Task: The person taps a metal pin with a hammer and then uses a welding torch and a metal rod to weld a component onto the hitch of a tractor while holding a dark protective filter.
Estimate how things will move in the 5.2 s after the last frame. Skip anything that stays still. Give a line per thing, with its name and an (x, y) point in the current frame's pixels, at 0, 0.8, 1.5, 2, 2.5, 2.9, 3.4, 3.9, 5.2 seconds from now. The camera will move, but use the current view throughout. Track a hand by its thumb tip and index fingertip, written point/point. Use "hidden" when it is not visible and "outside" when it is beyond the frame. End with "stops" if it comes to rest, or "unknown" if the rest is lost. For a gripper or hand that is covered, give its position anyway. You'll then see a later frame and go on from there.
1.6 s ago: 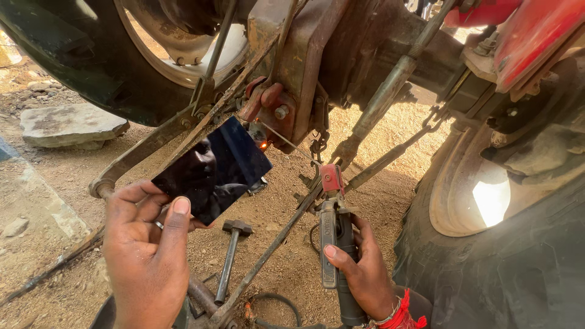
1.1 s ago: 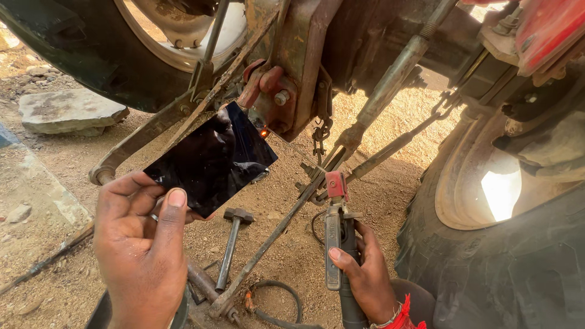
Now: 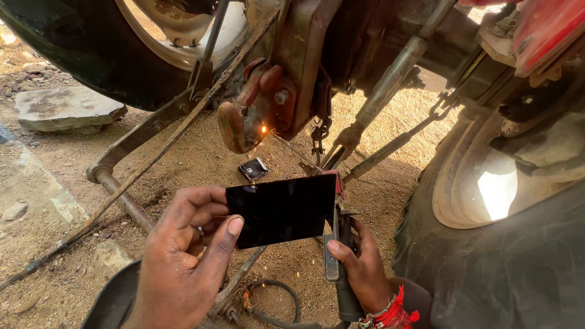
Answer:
dark welding filter glass: (280, 211) (275, 209) (277, 210) (275, 207) (278, 209) (280, 207) (210, 158) (213, 159) (280, 209)
welding electrode holder with rod: (342, 247) (341, 241) (341, 241) (337, 240) (337, 241) (332, 246) (335, 236) (332, 236) (331, 242)
left hand: (236, 224)/(228, 200) (232, 223)/(224, 194) (234, 223)/(225, 195) (232, 225)/(226, 198) (235, 222)/(228, 194) (235, 223)/(228, 194) (173, 189)/(152, 174) (175, 190)/(153, 174) (235, 223)/(228, 195)
right hand: (334, 241)/(343, 219) (340, 238)/(342, 219) (337, 237)/(341, 217) (333, 239)/(340, 215) (329, 239)/(338, 217) (326, 239)/(342, 216) (325, 243)/(341, 216) (322, 243)/(337, 215) (319, 241)/(336, 212)

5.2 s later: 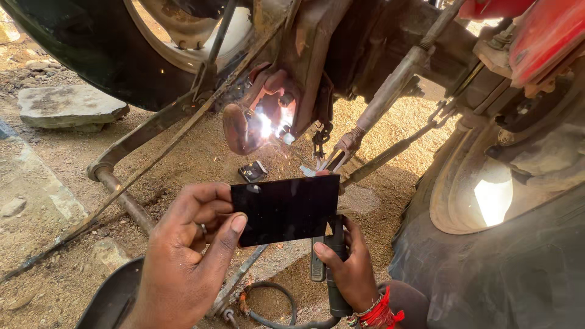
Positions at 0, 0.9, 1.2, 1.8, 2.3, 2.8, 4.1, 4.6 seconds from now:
dark welding filter glass: (283, 210) (283, 210) (284, 210) (229, 168) (213, 157) (214, 161) (276, 209) (276, 210)
welding electrode holder with rod: (330, 245) (327, 246) (327, 248) (330, 241) (314, 259) (313, 258) stops
left hand: (239, 222)/(233, 195) (239, 221)/(232, 192) (239, 221)/(230, 187) (193, 189)/(178, 171) (179, 185)/(158, 169) (182, 187)/(159, 170) (235, 218)/(229, 191) (235, 218)/(227, 193)
right hand: (319, 244)/(336, 216) (312, 243)/(336, 214) (311, 243)/(334, 214) (316, 246)/(338, 221) (297, 273)/(316, 245) (297, 271)/(314, 245) (297, 266)/(308, 244) (294, 266)/(307, 247)

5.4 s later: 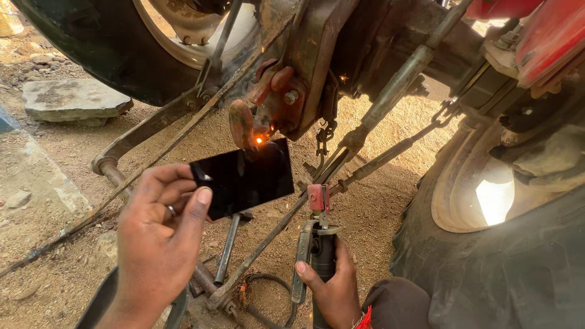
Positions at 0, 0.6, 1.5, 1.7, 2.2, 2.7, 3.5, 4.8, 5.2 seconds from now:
dark welding filter glass: (242, 178) (200, 153) (226, 133) (234, 136) (215, 141) (213, 145) (276, 196) stops
welding electrode holder with rod: (318, 251) (319, 251) (324, 239) (330, 232) (323, 235) (313, 240) (307, 238) (309, 238) (316, 235)
left hand: (206, 193)/(197, 176) (167, 183)/(144, 165) (194, 162)/(175, 149) (203, 165)/(186, 151) (187, 169)/(168, 154) (184, 171)/(167, 156) (239, 203)/(233, 180) (240, 199)/(235, 180) (238, 198)/(234, 182)
right hand: (300, 261)/(319, 237) (307, 258)/(319, 235) (311, 251)/(324, 224) (329, 246)/(333, 222) (324, 246)/(335, 216) (313, 251)/(326, 222) (309, 252)/(319, 220) (307, 247)/(320, 217) (314, 244)/(323, 220)

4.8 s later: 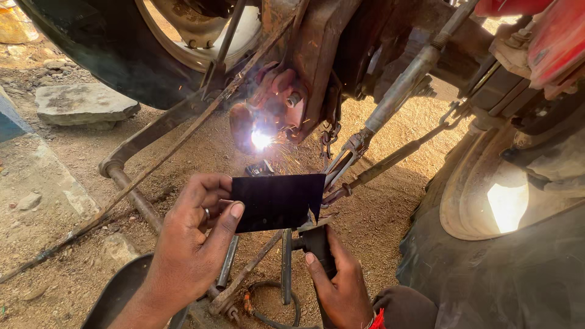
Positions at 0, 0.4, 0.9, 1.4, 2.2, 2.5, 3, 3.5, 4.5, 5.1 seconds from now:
dark welding filter glass: (276, 203) (275, 202) (209, 153) (226, 155) (310, 216) (305, 212) (303, 208) (302, 207) (297, 205) (296, 204)
welding electrode holder with rod: (312, 245) (320, 242) (326, 242) (322, 252) (312, 263) (310, 263) (314, 260) (315, 260) stops
left hand: (238, 206)/(234, 186) (236, 205)/(233, 189) (178, 180)/(159, 164) (198, 181)/(174, 164) (264, 218)/(256, 194) (263, 219)/(252, 190) (262, 215)/(250, 187) (262, 214)/(249, 186) (258, 215)/(243, 185) (257, 213)/(244, 186)
right hand: (309, 254)/(323, 223) (317, 251)/(327, 226) (332, 243)/(323, 227) (346, 245)/(316, 240) (326, 238)/(308, 246) (327, 239)/(300, 250) (331, 238)/(300, 250) (333, 237)/(302, 249) (332, 236)/(305, 247) (330, 236)/(305, 246)

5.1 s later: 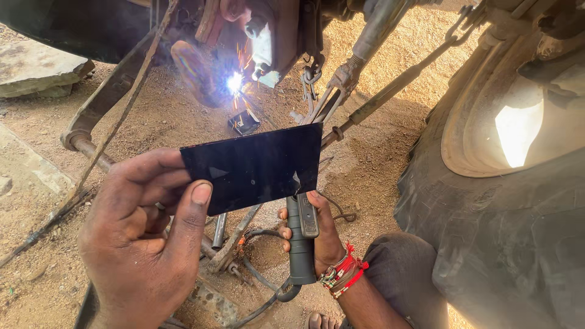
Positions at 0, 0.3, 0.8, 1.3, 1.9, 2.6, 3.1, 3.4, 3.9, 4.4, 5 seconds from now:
dark welding filter glass: (253, 169) (252, 166) (160, 113) (183, 119) (259, 165) (259, 163) (259, 168) (283, 216) (285, 229) (284, 223) (279, 219)
welding electrode holder with rod: (303, 217) (302, 215) (301, 206) (298, 208) (294, 221) (295, 219) (296, 225) (292, 153) (294, 165) (293, 161) (289, 157)
left hand: (201, 188)/(175, 155) (198, 183)/(174, 154) (124, 148)/(93, 126) (139, 149)/(108, 123) (207, 178)/(191, 144) (208, 175)/(194, 143) (199, 181)/(182, 148) (211, 228)/(171, 192) (197, 243)/(175, 197) (210, 242)/(185, 204) (205, 225)/(161, 196)
right hand: (316, 193)/(291, 206) (314, 194)/(293, 203) (304, 200)/(296, 200) (299, 201)/(290, 201) (296, 200)/(288, 201) (298, 197)/(290, 199) (299, 197)/(288, 199) (306, 199)/(295, 200) (314, 198)/(302, 196) (315, 197)/(302, 192) (312, 196)/(300, 189)

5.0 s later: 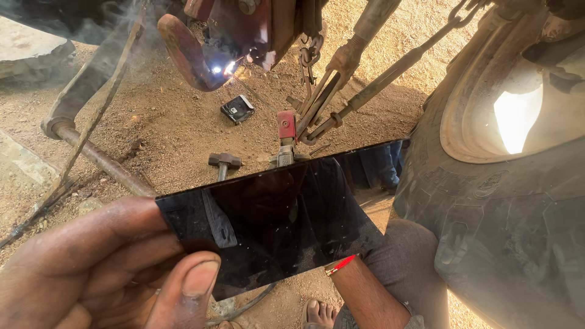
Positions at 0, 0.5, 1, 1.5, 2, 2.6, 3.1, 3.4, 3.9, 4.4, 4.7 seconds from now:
dark welding filter glass: (279, 219) (167, 131) (152, 120) (230, 173) (275, 211) (271, 210) (269, 209) (271, 211) (269, 207) (258, 202) (261, 192)
welding electrode holder with rod: (286, 146) (297, 192) (294, 190) (293, 234) (288, 133) (287, 133) (285, 131) (285, 131) (284, 131) (296, 254) (291, 254)
left hand: (194, 229)/(140, 197) (110, 179)/(64, 143) (83, 192)/(74, 176) (159, 202)/(117, 163) (190, 229)/(166, 191) (186, 225)/(158, 188) (186, 223)/(158, 187) (187, 223)/(158, 188) (183, 222)/(159, 188) (174, 215)/(152, 180) (176, 212)/(153, 173)
right hand: (311, 188)/(298, 181) (298, 189)/(291, 182) (293, 186)/(286, 182) (285, 188)/(284, 167) (289, 185)/(289, 163) (288, 182)/(289, 160) (287, 181)/(289, 158) (286, 180)/(289, 156) (286, 174)/(290, 149) (293, 197)/(298, 173) (286, 192)/(295, 143)

